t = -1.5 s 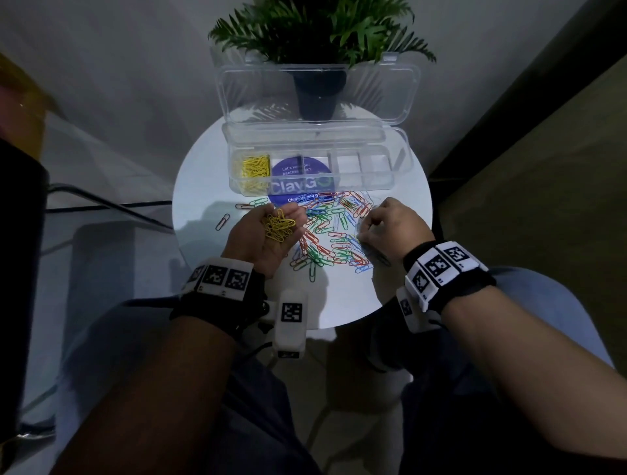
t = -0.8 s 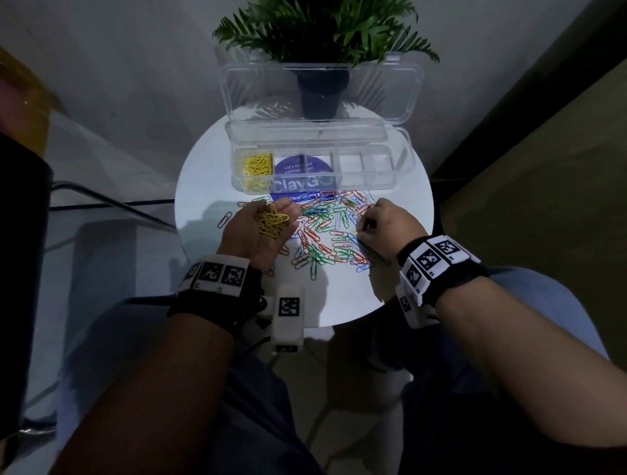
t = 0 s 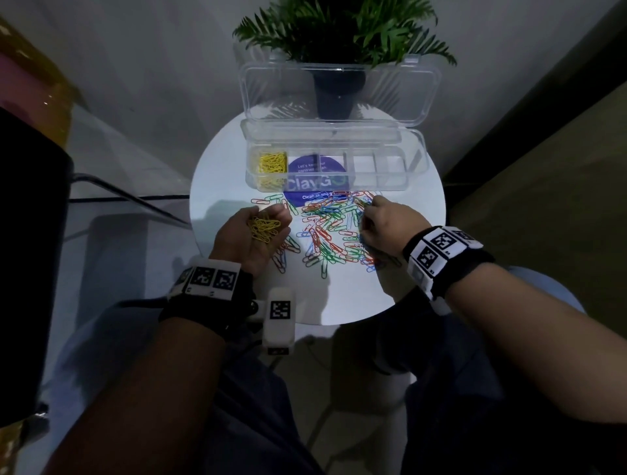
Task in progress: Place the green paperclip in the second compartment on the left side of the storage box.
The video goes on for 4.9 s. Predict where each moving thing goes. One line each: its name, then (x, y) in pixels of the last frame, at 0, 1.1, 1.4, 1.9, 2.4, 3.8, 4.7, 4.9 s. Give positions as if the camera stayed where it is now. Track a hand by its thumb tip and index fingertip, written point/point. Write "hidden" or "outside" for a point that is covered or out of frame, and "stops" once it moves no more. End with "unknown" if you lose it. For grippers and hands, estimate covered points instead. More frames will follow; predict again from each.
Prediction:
bunch of yellow paperclips: (265, 227) (286, 198) (259, 135) hidden hidden hidden hidden hidden
left hand: (261, 209)/(283, 210) (284, 181)/(301, 178) (247, 118)/(269, 119) (242, 133)/(259, 128) (254, 209)/(263, 209) (222, 196)/(251, 189) (223, 190)/(256, 182) (228, 192)/(260, 186)
right hand: (363, 229)/(367, 225) (343, 192)/(336, 191) (351, 205)/(345, 207) (337, 221)/(331, 223) (307, 231)/(301, 225) (302, 209)/(300, 205) (298, 224)/(307, 224) (301, 219)/(306, 220)

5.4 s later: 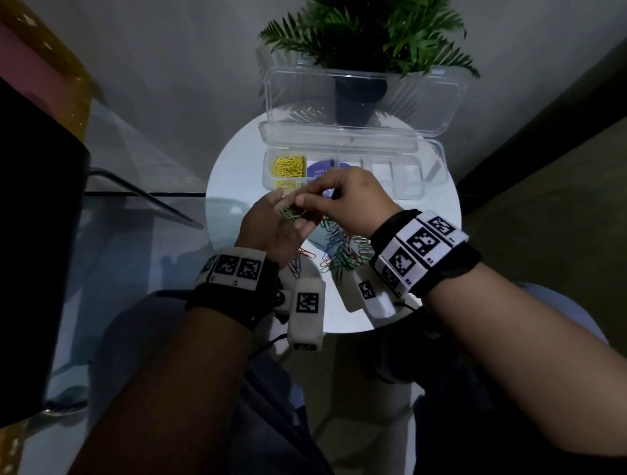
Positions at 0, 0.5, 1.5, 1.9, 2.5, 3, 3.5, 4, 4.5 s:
left hand: (284, 192)/(312, 187) (275, 194)/(304, 191) (276, 194)/(309, 191) (288, 201)/(317, 202) (293, 199)/(318, 197) (293, 200)/(318, 198) (292, 201)/(319, 199) (292, 199)/(319, 199) (295, 204)/(322, 202)
right hand: (300, 196)/(299, 197) (351, 259)/(349, 261) (348, 250)/(345, 251) (342, 219)/(346, 209) (350, 234)/(354, 238) (338, 263)/(344, 254) (338, 262)/(340, 259) (337, 277)/(333, 260) (340, 233)/(342, 234)

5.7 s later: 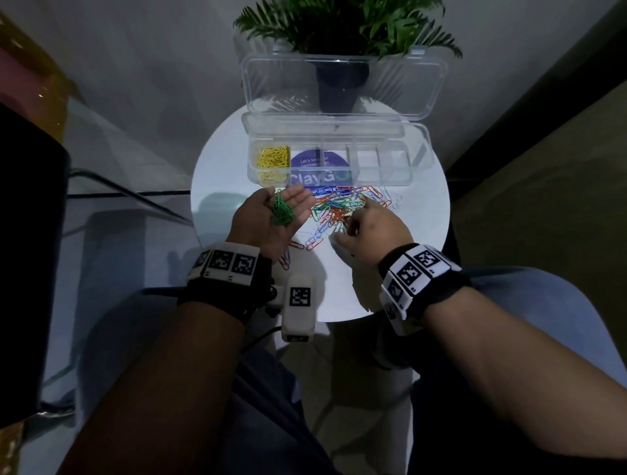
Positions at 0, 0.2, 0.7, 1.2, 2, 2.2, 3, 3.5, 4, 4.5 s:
left hand: (275, 189)/(303, 186) (275, 189)/(303, 186) (274, 194)/(301, 190) (292, 195)/(308, 192) (271, 190)/(299, 186) stops
right hand: (335, 232)/(352, 233) (330, 231)/(348, 229) (343, 217)/(345, 223) (299, 196)/(293, 197) (349, 215)/(331, 198) (353, 221)/(335, 212) (343, 223)/(341, 216) (340, 215)/(338, 206) (341, 215)/(343, 213) (342, 213)/(344, 210)

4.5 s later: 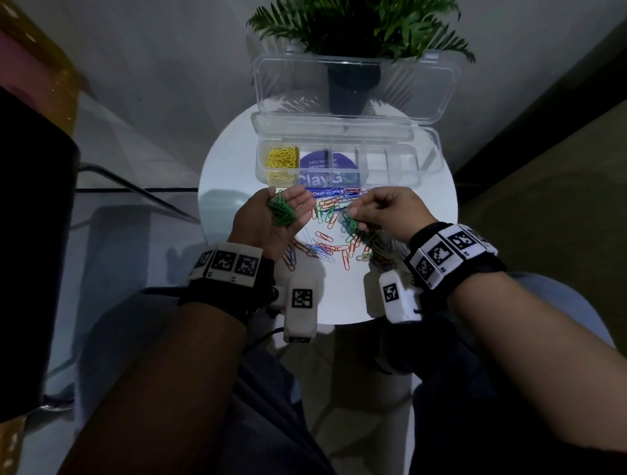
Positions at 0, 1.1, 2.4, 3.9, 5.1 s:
right hand: (350, 215)/(352, 212) (348, 219)/(355, 224) (337, 177)/(330, 176) (348, 208)/(352, 208) (320, 192)/(323, 191)

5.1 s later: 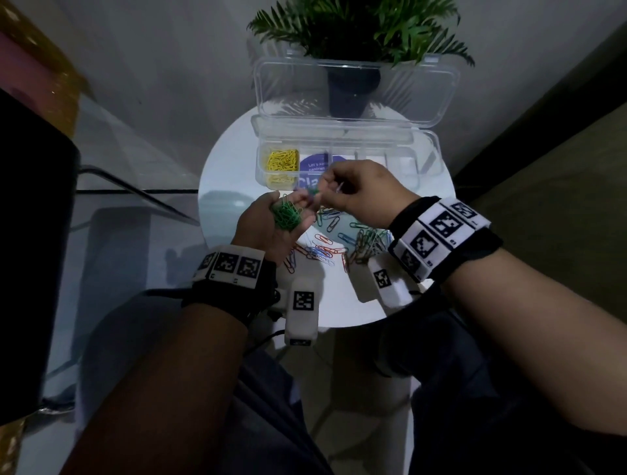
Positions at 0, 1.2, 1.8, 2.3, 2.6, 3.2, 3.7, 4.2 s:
left hand: (280, 193)/(306, 193) (272, 191)/(300, 187) (288, 190)/(317, 188) (284, 190)/(315, 188) (281, 190)/(311, 188) (297, 195)/(318, 193) (287, 192)/(314, 190) (288, 192)/(315, 190)
right hand: (320, 195)/(322, 195) (352, 206)/(355, 211) (366, 212)/(354, 204) (357, 218)/(347, 211) (360, 218)/(358, 217) (310, 206)/(309, 203) (371, 216)/(363, 208) (353, 228)/(362, 209)

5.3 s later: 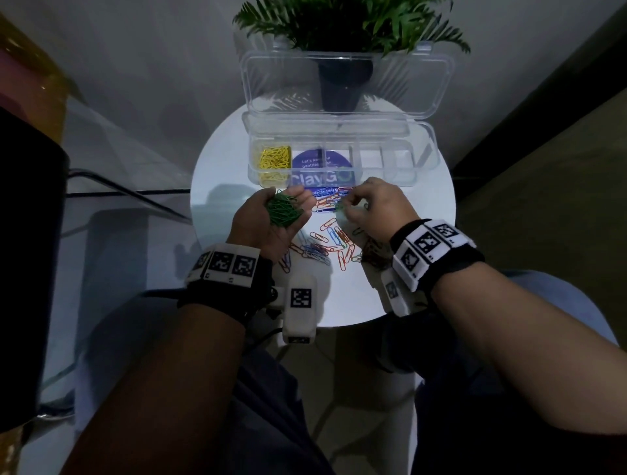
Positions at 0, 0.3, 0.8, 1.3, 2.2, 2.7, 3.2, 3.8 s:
bunch of green paperclips: (283, 210) (286, 210) (288, 207) (301, 135) (311, 164) stops
white paperclip: hidden hidden hidden hidden hidden (355, 210) (350, 222) (303, 220)
left hand: (276, 191)/(305, 188) (280, 191)/(305, 188) (282, 189)/(308, 186) (285, 103)/(317, 121) (284, 210)/(297, 210) (296, 204)/(300, 202) (321, 201)/(332, 205) (299, 196)/(330, 201)
right hand: (346, 205)/(344, 205) (312, 194)/(313, 190) (324, 169)/(322, 163) (350, 173)/(347, 170) (366, 231)/(357, 225) (358, 218)/(359, 213) (347, 228)/(352, 223) (357, 242)/(355, 242)

